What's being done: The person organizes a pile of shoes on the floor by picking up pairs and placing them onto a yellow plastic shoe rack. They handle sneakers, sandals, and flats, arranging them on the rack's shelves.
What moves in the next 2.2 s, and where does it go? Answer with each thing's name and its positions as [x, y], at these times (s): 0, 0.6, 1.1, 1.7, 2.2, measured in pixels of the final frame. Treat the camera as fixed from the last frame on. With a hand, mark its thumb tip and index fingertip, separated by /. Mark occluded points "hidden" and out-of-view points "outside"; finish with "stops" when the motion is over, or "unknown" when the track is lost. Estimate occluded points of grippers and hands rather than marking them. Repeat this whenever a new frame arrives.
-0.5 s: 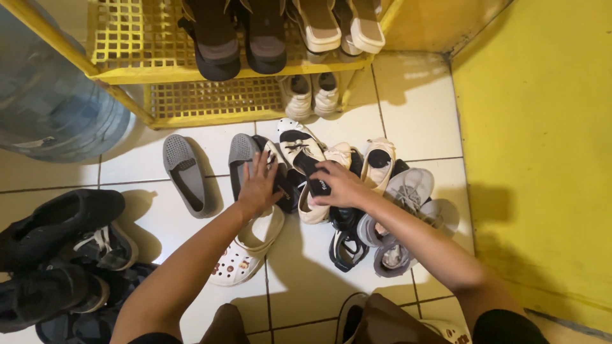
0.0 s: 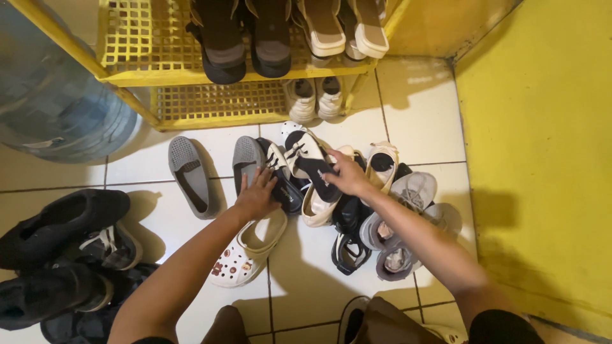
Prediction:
black sandal with cream straps: [312, 165] [273, 141] [252, 147] [250, 145] [217, 139]
black sandal with cream straps: [281, 177] [281, 177] [278, 185] [278, 166] [212, 161]
left hand: [279, 207]/[275, 177] [278, 156]/[278, 151] [256, 168]/[256, 159] [255, 166]/[253, 156] [219, 162]/[221, 152]
right hand: [325, 178]/[329, 151] [302, 155]/[296, 148] [286, 197]/[292, 173] [294, 163]/[288, 160] [244, 163]/[246, 158]

